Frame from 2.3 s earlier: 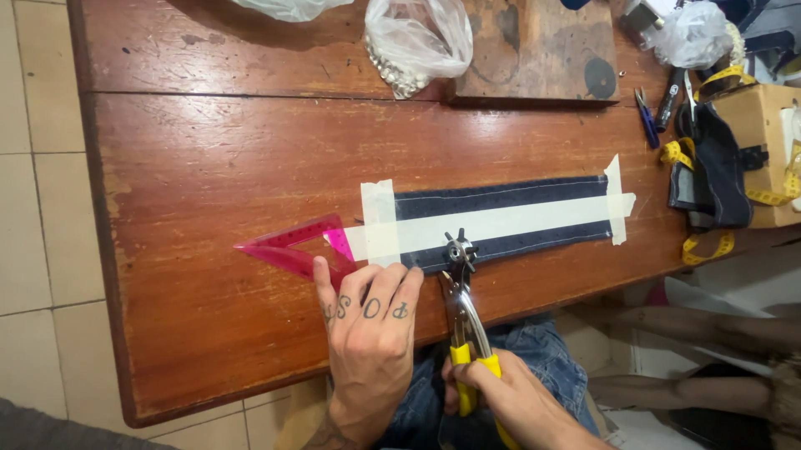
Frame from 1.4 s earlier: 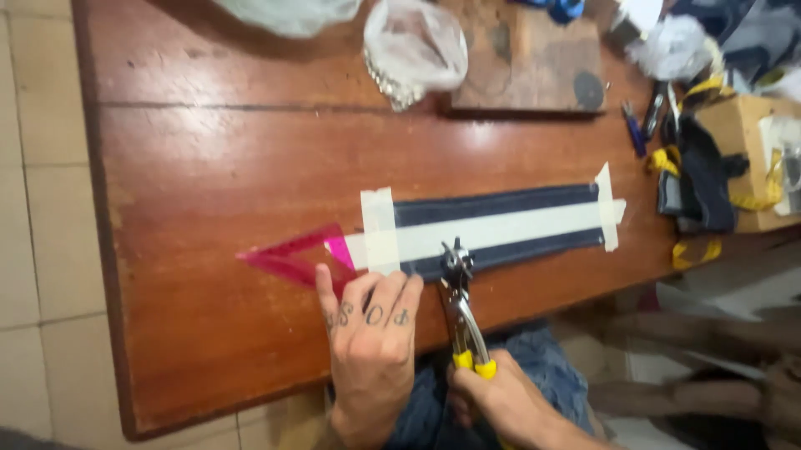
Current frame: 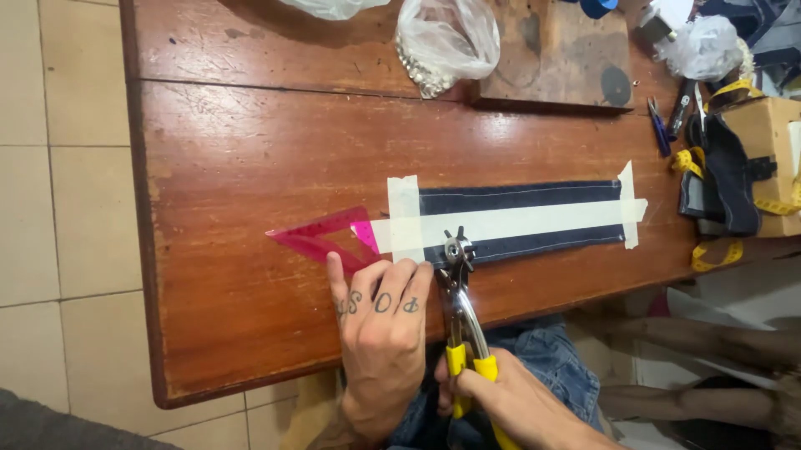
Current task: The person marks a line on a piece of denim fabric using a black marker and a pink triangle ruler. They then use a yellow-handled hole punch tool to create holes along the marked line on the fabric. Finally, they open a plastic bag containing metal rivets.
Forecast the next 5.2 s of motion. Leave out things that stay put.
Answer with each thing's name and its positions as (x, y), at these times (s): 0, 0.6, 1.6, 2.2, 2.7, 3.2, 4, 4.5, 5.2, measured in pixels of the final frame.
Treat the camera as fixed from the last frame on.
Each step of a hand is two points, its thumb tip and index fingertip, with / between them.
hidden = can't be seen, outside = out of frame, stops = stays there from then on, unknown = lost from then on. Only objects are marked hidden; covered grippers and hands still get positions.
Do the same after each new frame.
yellow-handled hole punch pliers: (463, 323) (463, 325) (464, 323) (459, 326) (482, 342) (773, 319) (733, 315) (709, 299) (685, 142)
left hand: (419, 275)/(429, 266) (418, 273)/(428, 265) (448, 402)/(444, 366) (462, 352)/(486, 353) (380, 351)/(446, 334) (550, 362)/(539, 321) (734, 319)/(714, 293) (701, 282)/(696, 249) (593, 187)/(592, 175)
right hand: (456, 382)/(437, 385) (433, 383)/(456, 400) (441, 376)/(452, 395) (452, 363)/(449, 391) (467, 387)/(435, 376) (749, 375)/(663, 313) (711, 358)/(661, 349) (696, 351)/(660, 326) (713, 108)/(674, 96)

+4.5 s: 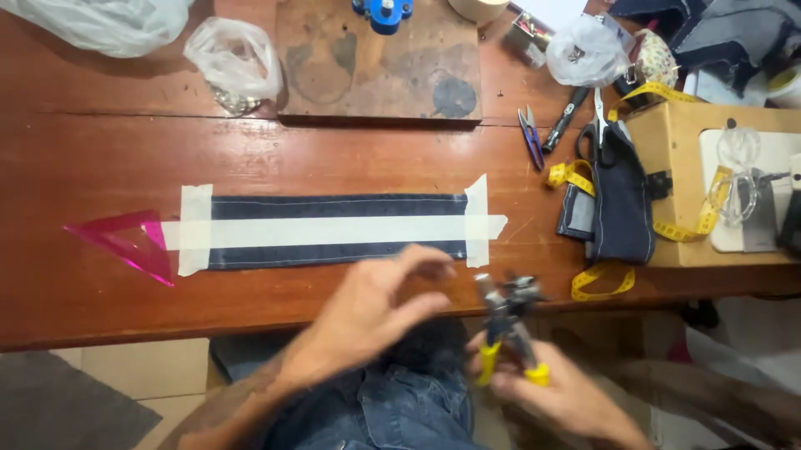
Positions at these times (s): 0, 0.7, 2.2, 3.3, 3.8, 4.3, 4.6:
yellow-handled hole punch pliers: (508, 328) (515, 159) (540, 135) (567, 209) (556, 216) (565, 223) (565, 223)
pink triangle ruler: (130, 240) (130, 240) (130, 240) (130, 240) (139, 246) (126, 235) (118, 218)
left hand: (446, 303)/(452, 268) (427, 201)/(420, 189) (429, 196)/(423, 193) (227, 202)/(239, 175) (105, 217)/(117, 191) (108, 240)/(115, 202) (100, 228)/(91, 186)
right hand: (490, 383)/(469, 352) (536, 118)/(499, 107) (568, 112)/(516, 81) (564, 227)/(561, 236) (545, 222)/(552, 209) (525, 218)/(527, 204) (510, 213)/(516, 207)

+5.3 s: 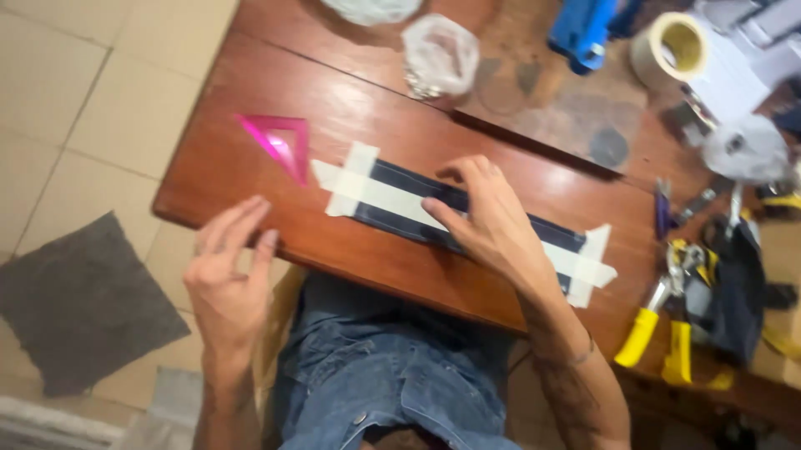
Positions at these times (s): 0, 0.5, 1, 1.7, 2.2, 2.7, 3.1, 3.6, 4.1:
denim strip with masking tape: (461, 222) (461, 213) (467, 229) (664, 259) (794, 360) (516, 240) (470, 247) (428, 278) (427, 293)
blue hand press on wooden base: (569, 63) (569, 63) (569, 63) (569, 63) (569, 63) (569, 63) (600, 42) (587, 41) (558, 91)
left hand: (272, 231)/(268, 205) (234, 235)/(233, 213) (232, 247)/(235, 230) (533, 331)/(537, 246) (617, 315)/(637, 310) (412, 240)/(415, 227) (374, 281)/(378, 270) (336, 349)/(344, 339) (339, 363)/(347, 353)
right hand: (426, 210)/(440, 175) (376, 164)/(410, 178) (357, 156)/(372, 171) outside outside (707, 252)/(758, 257) (575, 63)/(595, 94) (580, 35)/(582, 78) (549, 84)/(544, 113)

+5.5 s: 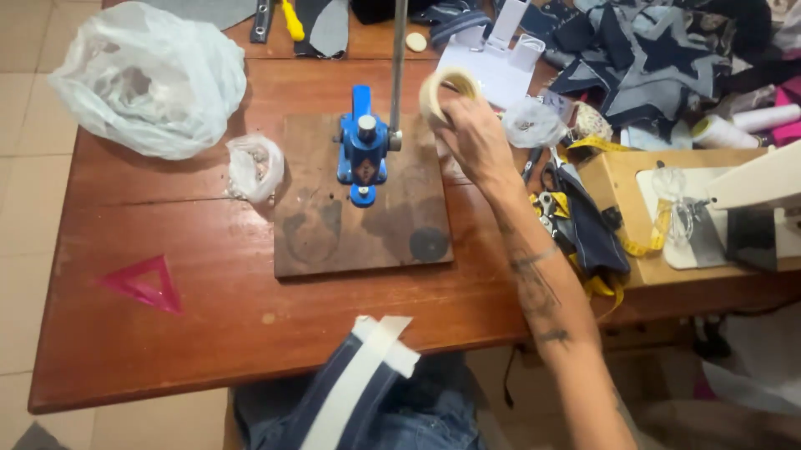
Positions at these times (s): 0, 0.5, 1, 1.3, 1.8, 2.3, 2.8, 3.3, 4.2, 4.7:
denim strip with masking tape: hidden (323, 389) (406, 359) (448, 320) (407, 259) (398, 254) (402, 252) (417, 250) stops
roll of masking tape: (448, 96) (408, 81) stops
large white plastic bag: (150, 81) (150, 81) (150, 81) (150, 81) (150, 81) (150, 81) (150, 81) (150, 81) (121, 68) (149, 80)
right hand: (439, 131)/(443, 115) (425, 109)/(416, 89) (487, 342)/(480, 329) (493, 303)/(495, 286) (455, 241)/(456, 227) (430, 283)/(417, 245) (438, 292)/(439, 249) (337, 302)/(332, 279) (187, 94)/(139, 52) (175, 78)/(162, 78)

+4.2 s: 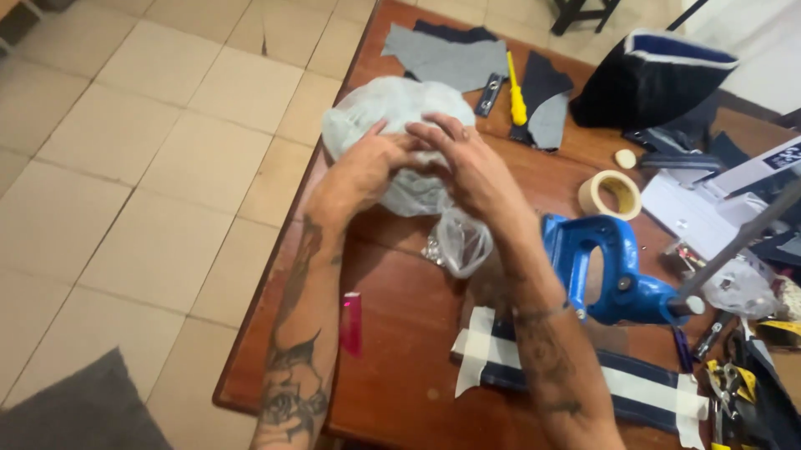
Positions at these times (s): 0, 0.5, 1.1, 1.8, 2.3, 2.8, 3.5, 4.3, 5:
large white plastic bag: (398, 131) (405, 141) (409, 131) (398, 133) (414, 234) stops
small knotted bag of metal rivets: hidden hidden (428, 126) (445, 161) (432, 390) (431, 429) (436, 422) (435, 413) (430, 410)
left hand: (406, 158)/(422, 144) (400, 145)/(407, 143) (405, 156)/(401, 149) (389, 140)/(393, 136) (403, 399)/(408, 394) outside/(438, 441) (435, 416)/(436, 408) (431, 417)/(421, 413) (430, 409)/(424, 415)
right hand: (436, 166)/(420, 124) (430, 148)/(421, 146) (451, 114)/(460, 116) (460, 138)/(463, 118) (429, 386)/(446, 382) (432, 440)/(434, 428) (437, 421)/(435, 405) (433, 423)/(440, 416) (432, 420)/(436, 408)

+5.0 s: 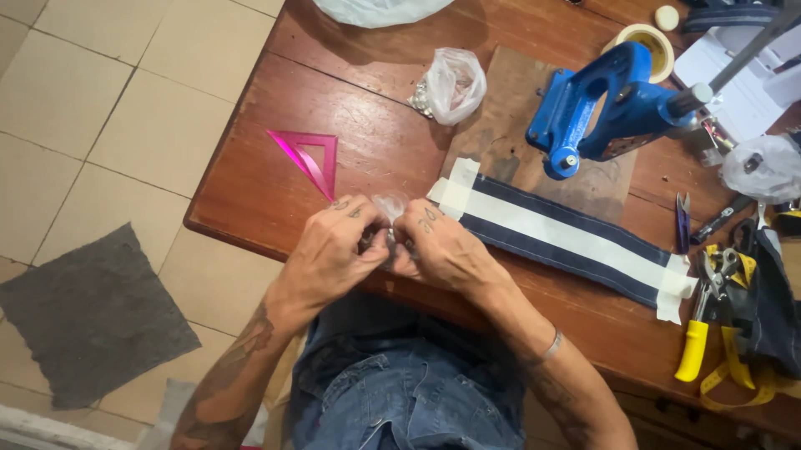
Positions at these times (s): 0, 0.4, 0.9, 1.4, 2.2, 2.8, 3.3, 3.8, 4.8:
small knotted bag of metal rivets: (390, 231) (391, 229) (385, 230) (390, 232) (391, 236) (394, 237) (394, 228) (388, 226) (380, 202)
left hand: (389, 227)/(382, 232) (384, 227)/(380, 230) (387, 241)/(380, 246) (379, 228)/(380, 228) (383, 227)/(379, 227) (391, 231)/(386, 234) (371, 215)/(366, 212) (385, 233)/(381, 232) (418, 97)/(382, 101)
right hand: (393, 243)/(398, 234) (401, 236)/(402, 225) (395, 249)/(395, 237) (396, 231)/(399, 230) (402, 230)/(405, 222) (401, 235)/(400, 229) (412, 227)/(420, 212) (401, 235)/(399, 230) (401, 111)/(392, 97)

